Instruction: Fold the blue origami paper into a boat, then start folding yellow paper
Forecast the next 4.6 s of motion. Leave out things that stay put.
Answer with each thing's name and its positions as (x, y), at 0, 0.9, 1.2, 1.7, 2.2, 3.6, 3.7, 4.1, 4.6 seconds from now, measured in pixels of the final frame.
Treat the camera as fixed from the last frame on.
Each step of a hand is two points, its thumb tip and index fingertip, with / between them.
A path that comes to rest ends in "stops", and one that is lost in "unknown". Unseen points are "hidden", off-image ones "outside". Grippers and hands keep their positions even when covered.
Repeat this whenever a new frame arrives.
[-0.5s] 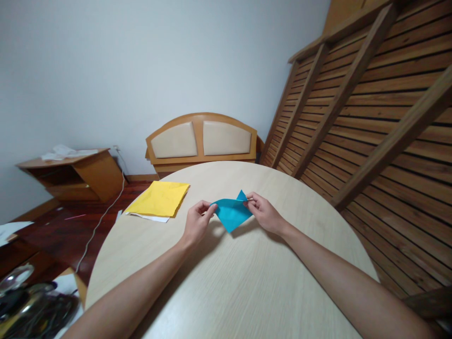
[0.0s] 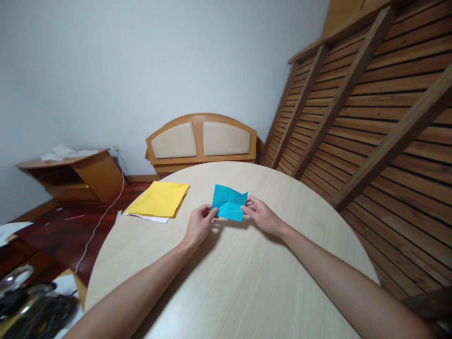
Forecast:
blue origami paper: (229, 202) (233, 231) (231, 240) (237, 234) (238, 236) (232, 227) (231, 227) (230, 221) (231, 220)
left hand: (221, 208)/(219, 212) (225, 211)/(222, 213) (226, 216)/(222, 212) (225, 228)/(232, 224) (226, 238)/(233, 232) (220, 233)/(223, 234) (220, 233)/(222, 235) (222, 237)/(220, 235) (223, 224)/(221, 229)
right hand: (239, 206)/(238, 205) (241, 218)/(242, 218) (236, 225)/(237, 226) (243, 223)/(244, 223) (238, 227)/(232, 223) (239, 249)/(234, 237) (239, 247)/(234, 238) (237, 231)/(234, 233) (235, 222)/(240, 226)

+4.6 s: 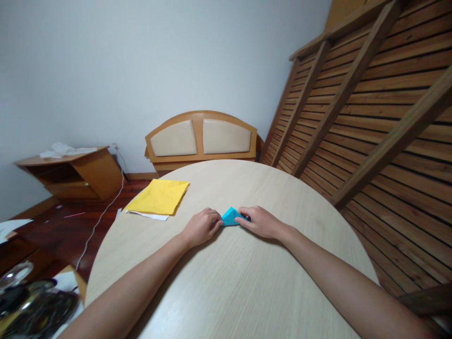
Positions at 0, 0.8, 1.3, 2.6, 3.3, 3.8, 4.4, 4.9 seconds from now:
blue origami paper: (231, 218) (230, 216) (233, 217) (240, 223) (233, 226) (228, 229) (226, 232) (230, 227)
left hand: (224, 222)/(221, 226) (221, 220)/(217, 221) (224, 225)/(232, 220) (227, 234)/(240, 224) (231, 236)/(233, 217) (226, 229)/(229, 215) (223, 234)/(232, 222) (226, 238)/(232, 220)
right hand: (236, 220)/(240, 224) (232, 219)/(232, 211) (235, 220)/(234, 204) (264, 222)/(255, 227) (243, 233)/(240, 235) (233, 237)/(233, 236) (219, 244)/(225, 227) (228, 235)/(235, 225)

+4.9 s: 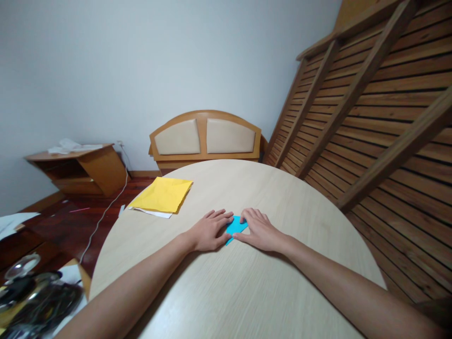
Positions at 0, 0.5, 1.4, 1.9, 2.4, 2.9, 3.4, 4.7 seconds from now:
right hand: (233, 235)/(241, 225) (250, 220)/(252, 205) (245, 213)/(251, 198) (245, 210)/(251, 198) (246, 221)/(253, 202) (238, 232)/(242, 206) (245, 230)/(232, 229) (232, 237)/(235, 227)

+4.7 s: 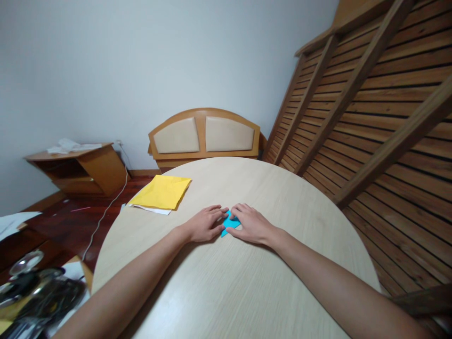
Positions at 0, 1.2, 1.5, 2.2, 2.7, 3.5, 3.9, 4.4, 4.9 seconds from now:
blue origami paper: (230, 222) (231, 223) (232, 222) (232, 219) (234, 217) (232, 210) (230, 204) stops
left hand: (225, 228)/(231, 218) (226, 229)/(230, 217) (231, 235)/(231, 219) (228, 226)/(229, 220) (226, 223)/(228, 221) (219, 214)/(222, 211) (221, 211)/(223, 205) (224, 211)/(226, 202) (224, 212)/(221, 207)
right hand: (228, 229)/(231, 221) (242, 221)/(229, 220) (239, 227)/(228, 218) (236, 222)/(231, 220) (237, 221)/(234, 216) (236, 214)/(235, 210) (232, 212)/(231, 200) (231, 212)/(233, 191) (231, 215)/(233, 205)

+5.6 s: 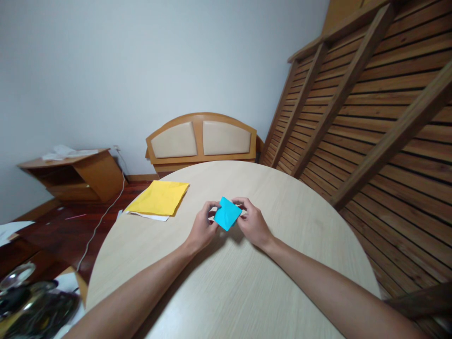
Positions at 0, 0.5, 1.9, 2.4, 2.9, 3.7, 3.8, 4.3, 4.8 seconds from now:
blue origami paper: (227, 215) (229, 216) (232, 216) (232, 216) (233, 211) (233, 212) (232, 212) (236, 217) (235, 217)
left hand: (223, 217)/(221, 208) (222, 222)/(226, 206) (224, 210)/(223, 213) (226, 214)/(226, 217) (229, 216)/(226, 219) (231, 218)/(229, 225) (231, 218)/(229, 225) (234, 222)/(230, 229) (231, 219)/(227, 229)
right hand: (235, 214)/(231, 202) (238, 219)/(226, 208) (229, 217)/(233, 197) (230, 218)/(232, 205) (232, 213)/(234, 203) (240, 203)/(238, 209) (241, 202)/(237, 208) (235, 211)/(238, 211) (238, 210)/(237, 212)

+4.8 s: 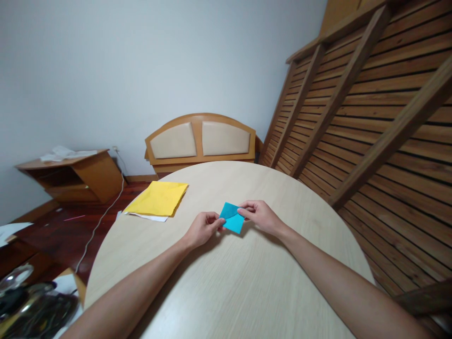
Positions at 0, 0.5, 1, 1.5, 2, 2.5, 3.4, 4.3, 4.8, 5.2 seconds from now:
blue origami paper: (232, 218) (235, 226) (231, 231) (228, 232) (230, 239) (233, 227) stops
left hand: (229, 219)/(225, 229) (230, 219)/(225, 228) (227, 219)/(224, 226) (226, 218)/(224, 226) (228, 220)/(227, 230) (222, 222)/(228, 217) (229, 237)/(231, 232) (226, 232)/(229, 234) (223, 230)/(226, 230) (224, 228)/(228, 225)
right hand: (236, 210)/(235, 213) (233, 215)/(236, 218) (232, 226)/(236, 226) (232, 226)/(236, 231) (230, 227)/(230, 230) (235, 219)/(234, 221) (237, 227)/(234, 229) (243, 233)/(239, 236) (239, 233)/(236, 233) (239, 226)/(238, 230)

